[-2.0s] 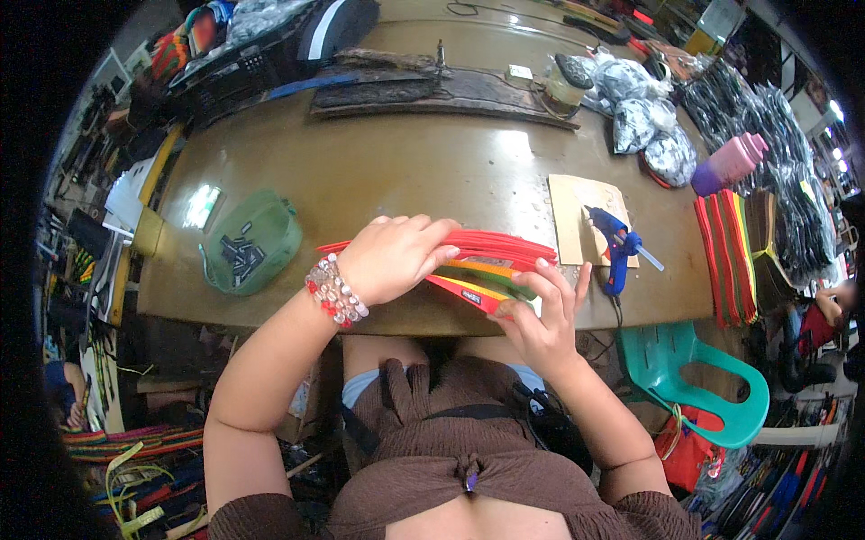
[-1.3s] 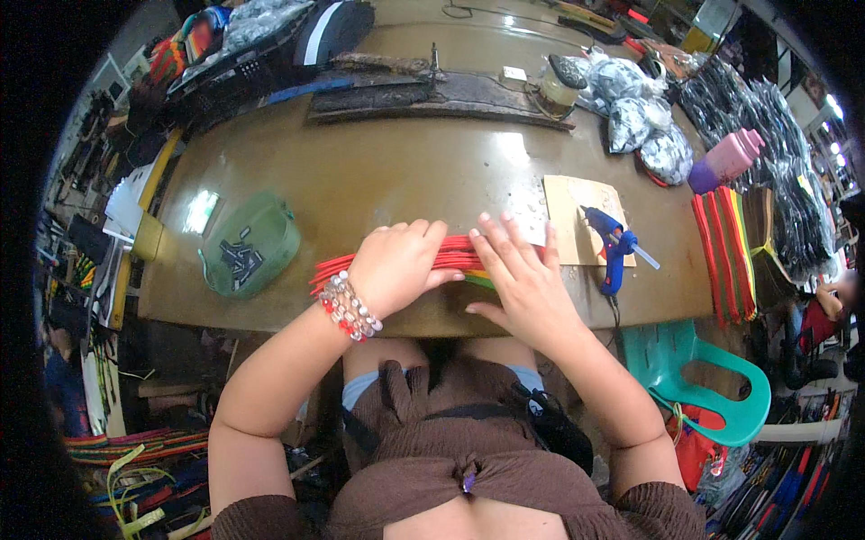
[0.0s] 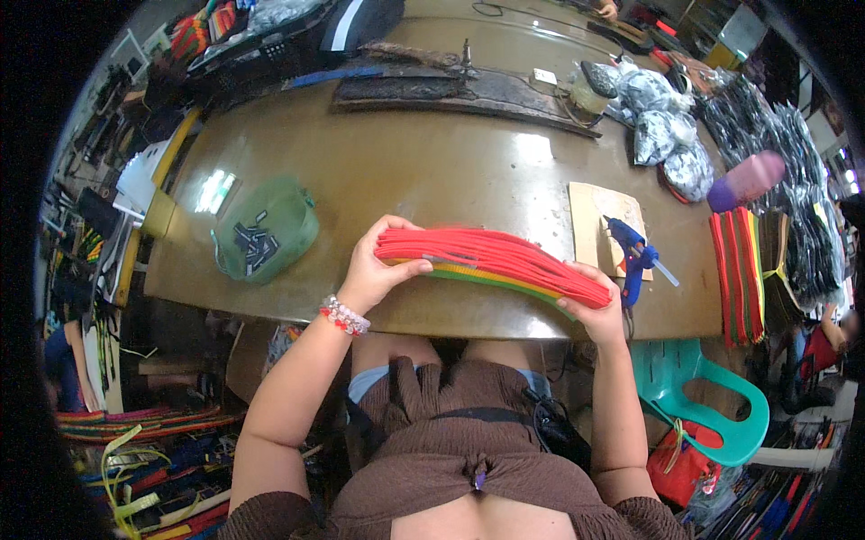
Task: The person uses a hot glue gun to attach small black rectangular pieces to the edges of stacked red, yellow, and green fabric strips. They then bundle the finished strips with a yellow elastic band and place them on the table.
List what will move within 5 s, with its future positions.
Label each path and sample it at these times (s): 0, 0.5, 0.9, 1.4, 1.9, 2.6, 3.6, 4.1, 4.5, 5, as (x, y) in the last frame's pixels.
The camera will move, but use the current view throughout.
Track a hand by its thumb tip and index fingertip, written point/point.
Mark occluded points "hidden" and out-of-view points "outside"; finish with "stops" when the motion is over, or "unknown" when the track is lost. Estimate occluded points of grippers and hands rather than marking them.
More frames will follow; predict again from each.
thin stack of striped fabric strips: (492, 262) (518, 261) (797, 233) (761, 266) (754, 270) (753, 266) (721, 372) (712, 247) (505, 222) (506, 216)
thick stack of striped fabric strips: (738, 275) (738, 275) (738, 275) (738, 275) (732, 281) (730, 281) (694, 355) (645, 258) (456, 226) (452, 228)
left hand: (429, 264)/(413, 235) (394, 230)/(391, 196) (403, 238)/(401, 206) (398, 238)/(399, 214) (398, 235)/(400, 216) (397, 233)/(402, 219) (707, 341)/(702, 346) (671, 218)/(676, 203) (444, 191)/(472, 191) (388, 166)/(392, 163)
right hand: (554, 306)/(562, 268) (595, 299)/(601, 263) (807, 297)/(804, 289) (772, 307)/(762, 306) (776, 335)/(743, 324) (762, 322)/(738, 317) (711, 458)/(700, 438) (720, 407)/(696, 356) (533, 321)/(544, 292) (582, 188)/(546, 169)

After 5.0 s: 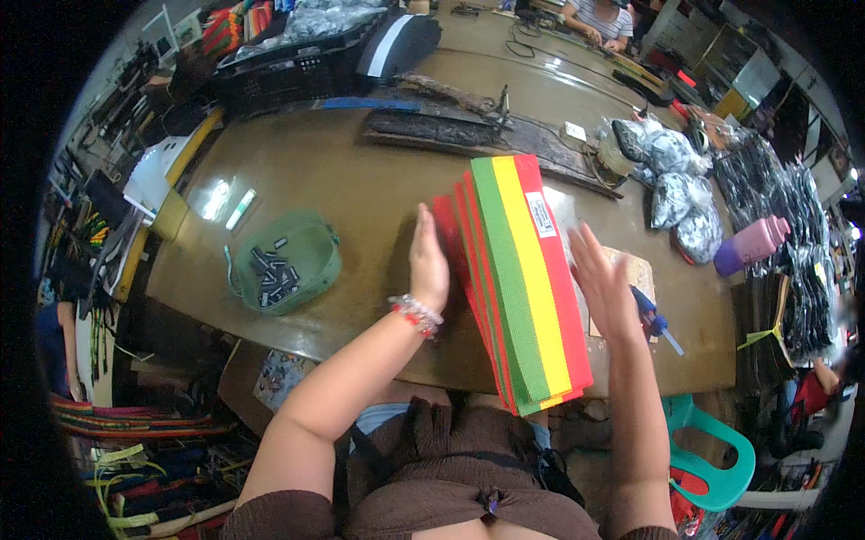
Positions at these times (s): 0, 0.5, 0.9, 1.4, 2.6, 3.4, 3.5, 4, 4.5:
thin stack of striped fabric strips: (531, 277) (530, 283) (534, 279) (531, 275) (456, 249) (520, 281) stops
thick stack of striped fabric strips: (476, 281) (486, 299) (488, 294) (495, 307) (448, 292) (476, 303) stops
yellow tying band: hidden hidden hidden hidden (660, 477) (524, 442) (503, 434) (475, 378) (482, 322)
left hand: (421, 213)/(421, 206) (441, 215)/(441, 198) (451, 214)/(433, 195) (474, 236)/(444, 202) (411, 271)/(419, 250) (496, 464)/(486, 455) (482, 452)/(467, 446) (420, 361)/(404, 357) (451, 315)/(437, 303)
right hand: (609, 261)/(573, 232) (557, 220)/(497, 228) (579, 209)/(504, 196) (595, 228)/(523, 214) (658, 473)/(652, 477) (600, 461)/(618, 424) (500, 462)/(508, 429) (517, 403)/(527, 410) (564, 379)/(572, 367)

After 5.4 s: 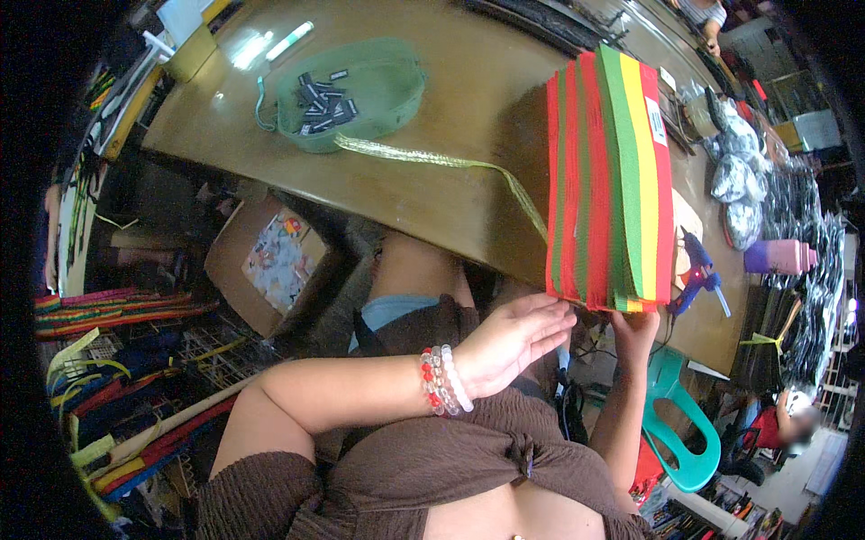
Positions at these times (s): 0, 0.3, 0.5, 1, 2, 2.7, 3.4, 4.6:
thin stack of striped fabric strips: (641, 182) (644, 181) (644, 173) (650, 160) (632, 175) stops
yellow tying band: (514, 185) (500, 199) (486, 205) (505, 155) (521, 156) (696, 168) (626, 147) (651, 164)
left hand: (550, 309)/(560, 297) (560, 295)/(568, 293) (574, 294)/(583, 288) (586, 287)/(598, 283) (499, 144)/(490, 137) (670, 183)/(661, 170) (655, 159)/(644, 161) (659, 164)/(663, 157)
right hand: (608, 305)/(617, 300) (603, 302)/(613, 293) (603, 297)/(611, 289) (627, 247)/(630, 233) (652, 197)/(653, 194) (730, 112)/(715, 111) (652, 163)/(647, 157) (648, 156)/(638, 161)

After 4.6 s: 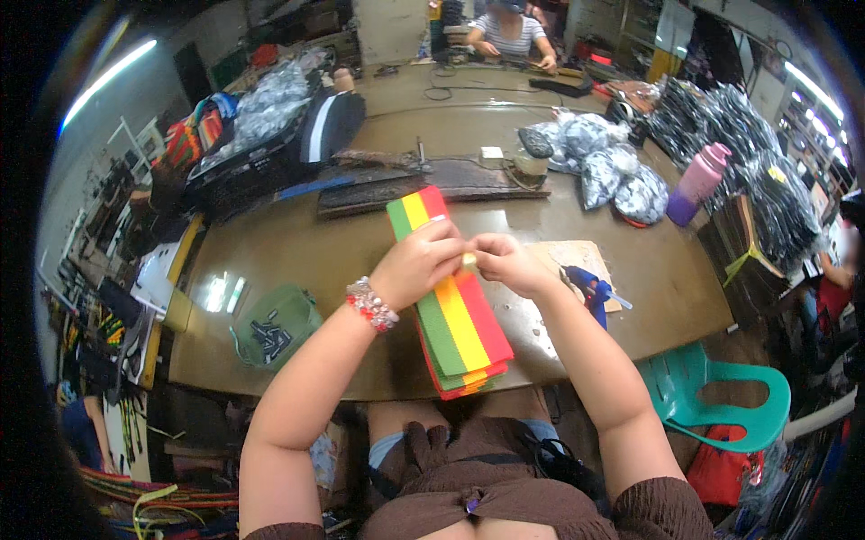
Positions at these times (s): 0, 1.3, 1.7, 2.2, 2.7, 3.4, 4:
thin stack of striped fabric strips: (446, 286) (418, 290) (400, 298) (408, 297) (399, 300) stops
thick stack of striped fabric strips: (430, 313) (417, 312) (421, 311) (419, 322) (414, 322) (410, 330) (417, 330)
yellow tying band: (466, 261) (440, 301) (396, 294) (425, 308) (389, 283) (417, 285) (411, 316)
left hand: (461, 261)/(464, 252) (459, 370)/(443, 363) (444, 337)/(443, 332) (417, 318)/(420, 311) (421, 326)/(420, 319) (421, 329)/(414, 320) (312, 323)/(290, 288)
right hand: (465, 254)/(464, 262) (466, 301)/(460, 309) (426, 326)/(427, 319) (430, 311)/(430, 319) (435, 314)/(442, 313) (427, 313)/(428, 325) (506, 262)/(498, 273)

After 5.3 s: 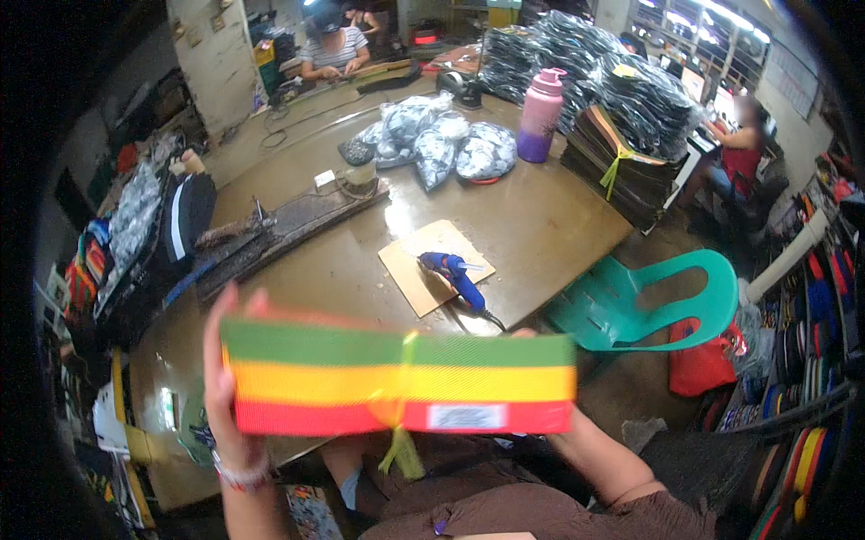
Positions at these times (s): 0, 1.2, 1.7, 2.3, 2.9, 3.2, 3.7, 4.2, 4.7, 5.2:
thin stack of striped fabric strips: (400, 378) (587, 165) stops
thick stack of striped fabric strips: (400, 385) (573, 186) stops
yellow tying band: (397, 398) (577, 173) stops
green plastic container: (201, 422) (201, 422) (207, 420) (207, 420) (238, 409) (244, 410) (240, 411) (261, 407) (349, 374) (347, 380)
bunch of small black rectangular pieces: (204, 435) (204, 435) (216, 433) (215, 433) (242, 416) (254, 418) (230, 409) (270, 399) (354, 372) (306, 369)
left hand: (222, 369)/(233, 287) (208, 455)/(192, 454) (245, 453)/(233, 462) (246, 452)/(232, 460) (261, 426)/(233, 395) (262, 425)/(250, 399) (209, 393)/(203, 387) (294, 414)/(265, 381) (390, 387)/(377, 348) (310, 360)/(308, 344)
right hand: (540, 373)/(507, 337) (665, 203)/(671, 205) (403, 520)/(356, 477) (386, 536)/(361, 523) (342, 401)/(338, 394) (365, 385)/(363, 378) (365, 381)/(363, 375) (364, 381)/(360, 374) (424, 344)/(419, 341) (403, 348)/(392, 342)

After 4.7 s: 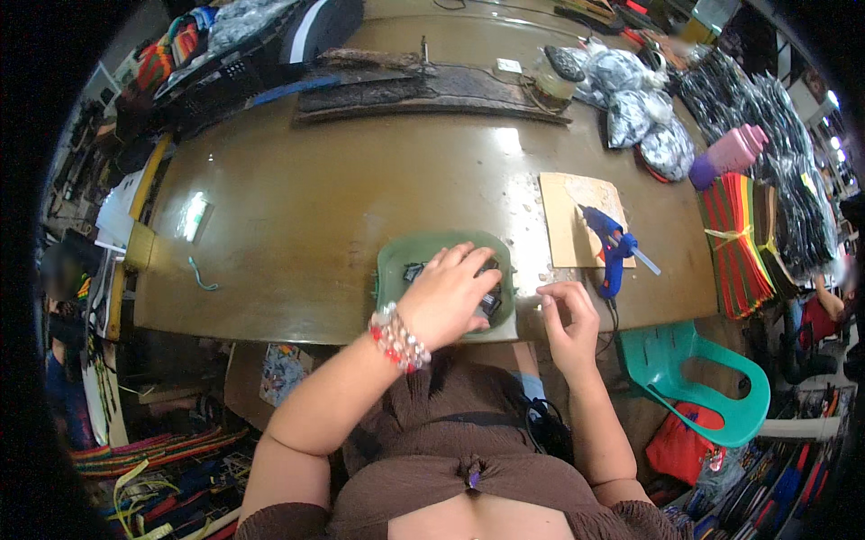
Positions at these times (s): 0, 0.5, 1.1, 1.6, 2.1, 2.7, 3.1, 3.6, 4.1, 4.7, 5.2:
bunch of small black rectangular pieces: (459, 286) (413, 259) (430, 271) (424, 282) (413, 280) (408, 285) (419, 281) (421, 280) (405, 286) (408, 291) (415, 292)
left hand: (479, 319)/(493, 273) (419, 249)/(427, 229) (468, 280)/(466, 266) (410, 280)/(417, 268) (399, 297)/(418, 284) (389, 304)/(409, 288) (404, 298)/(423, 279) (404, 293)/(427, 275) (399, 294)/(398, 264) (411, 269)/(405, 269) (413, 270)/(407, 273)
right hand: (545, 299)/(542, 292) (534, 295)/(528, 282) (545, 303)/(544, 284) (505, 311)/(509, 298) (468, 298)/(450, 284) (453, 293)/(449, 280) (483, 291)/(460, 277) (471, 285)/(459, 262) (450, 279)/(442, 259) (415, 264)/(419, 229) (445, 235)/(442, 235)

